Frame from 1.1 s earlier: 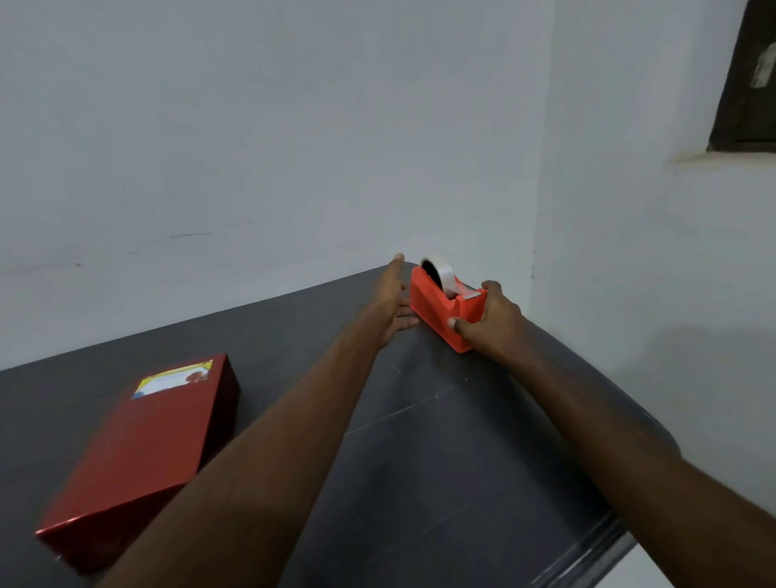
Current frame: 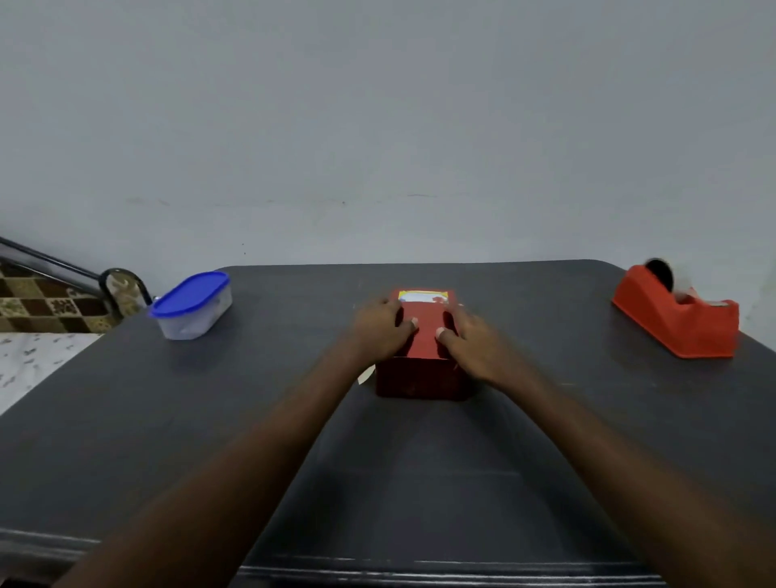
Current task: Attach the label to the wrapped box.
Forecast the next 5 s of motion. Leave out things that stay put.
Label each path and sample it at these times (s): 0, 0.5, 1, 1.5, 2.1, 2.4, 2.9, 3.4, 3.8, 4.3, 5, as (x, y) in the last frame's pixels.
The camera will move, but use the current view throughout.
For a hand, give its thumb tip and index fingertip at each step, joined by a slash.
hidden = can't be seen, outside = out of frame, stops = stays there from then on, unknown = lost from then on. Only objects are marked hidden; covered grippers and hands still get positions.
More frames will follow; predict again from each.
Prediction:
red wrapped box with label: (424, 342) (423, 305) (419, 283) stops
cream label backing paper: (366, 375) (366, 375) (366, 375) (373, 372) (363, 300) (375, 166) outside outside outside outside outside
left hand: (414, 319)/(400, 309) (413, 283)/(400, 280) (402, 257)/(397, 253) (363, 360)/(364, 343) (352, 284)/(354, 284) (365, 152)/(365, 148) outside outside outside outside outside
right hand: (438, 325)/(443, 299) (434, 291)/(437, 272) (430, 272)/(435, 256) (379, 351)/(382, 342) (362, 285)/(361, 277) (376, 143)/(378, 147) outside outside outside outside outside

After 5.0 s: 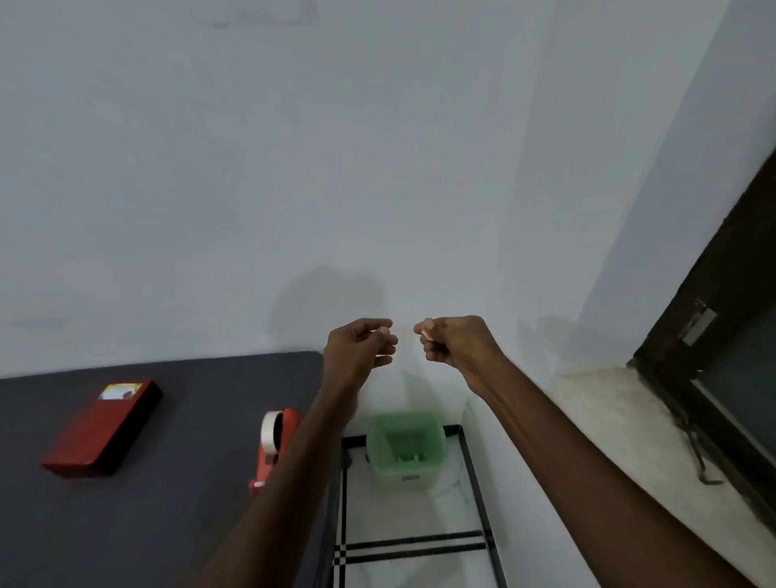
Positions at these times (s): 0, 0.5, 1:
cream label backing paper: (427, 335) (441, 387) (430, 421)
left hand: (381, 332)/(391, 327) (408, 385)/(414, 387) (400, 410)/(404, 412)
right hand: (425, 326)/(418, 336) (438, 382)/(439, 382) (429, 413)/(427, 413)

